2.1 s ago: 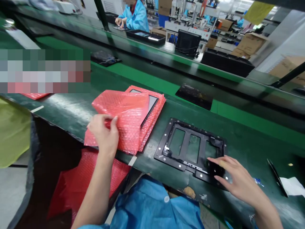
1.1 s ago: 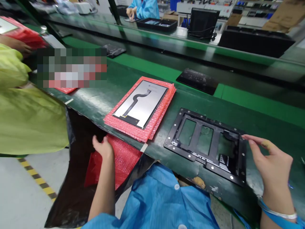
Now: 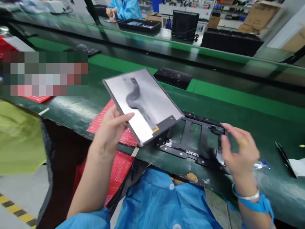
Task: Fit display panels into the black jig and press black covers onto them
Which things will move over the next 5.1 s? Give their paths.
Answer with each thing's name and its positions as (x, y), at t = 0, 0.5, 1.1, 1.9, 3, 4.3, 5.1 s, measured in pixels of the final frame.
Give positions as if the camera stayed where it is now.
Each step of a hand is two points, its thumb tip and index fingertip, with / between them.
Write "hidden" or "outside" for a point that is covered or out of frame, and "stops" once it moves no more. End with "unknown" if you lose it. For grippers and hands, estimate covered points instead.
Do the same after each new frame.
display panel with flex cable: (143, 105) (219, 117) (208, 136) (207, 140) (205, 139) (193, 133) (200, 131)
left hand: (135, 115)/(131, 103) (183, 124)/(184, 103) (171, 126)/(169, 113) (174, 132)/(173, 117) (176, 136)/(177, 123) (209, 137)/(211, 124) (189, 107)/(187, 101)
right hand: (224, 137)/(222, 124) (232, 135)/(228, 125) (231, 134)/(235, 133) (225, 135)/(230, 134) (223, 130)/(227, 135) (226, 121)/(231, 129) (234, 115)/(236, 131)

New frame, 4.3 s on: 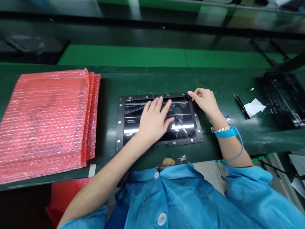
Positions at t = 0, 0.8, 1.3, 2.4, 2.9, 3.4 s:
display panel with flex cable: (160, 119) (159, 118) (147, 102) (150, 98) (148, 79) (144, 41)
left hand: (174, 118)/(173, 103) (133, 94)/(127, 86) (93, 88)/(99, 97) (99, 90)/(110, 99) (133, 106)/(134, 105) (100, 94)/(111, 90)
right hand: (188, 94)/(194, 100) (189, 85)/(197, 101) (187, 89)/(190, 105) (186, 91)/(185, 99) (190, 87)/(189, 90) (172, 48)/(172, 51)

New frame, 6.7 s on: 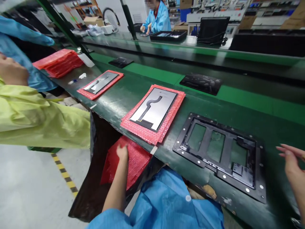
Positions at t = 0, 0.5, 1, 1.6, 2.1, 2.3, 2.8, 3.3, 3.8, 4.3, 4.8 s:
display panel with flex cable: (153, 109) (157, 108) (159, 101) (301, 113) (249, 128) (246, 122) (239, 151) (237, 154) (238, 154) (236, 156) (235, 155)

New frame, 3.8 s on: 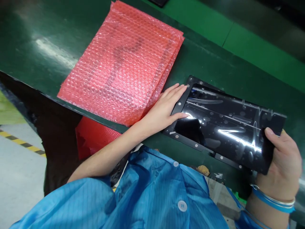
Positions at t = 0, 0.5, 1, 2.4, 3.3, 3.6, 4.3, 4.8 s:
display panel with flex cable: (228, 127) (226, 128) (225, 127) (210, 116) (239, 120) (258, 91) (290, 82) (283, 57)
left hand: (191, 119)/(191, 88) (186, 118)/(196, 105) (187, 117)/(195, 105) (237, 114)/(238, 98) (223, 71)/(200, 80) unknown
right hand: (263, 129)/(263, 127) (260, 128)/(261, 125) (273, 120)/(265, 140) (261, 111)/(259, 118) outside/(277, 122) outside/(270, 120) (303, 115)/(275, 119) (293, 84)/(281, 94)

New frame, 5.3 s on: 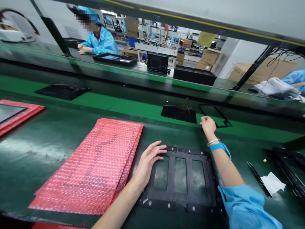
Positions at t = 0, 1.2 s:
left hand: (161, 148)/(161, 143) (106, 158)/(103, 151)
right hand: (197, 117)/(200, 116) (214, 200)/(203, 192)

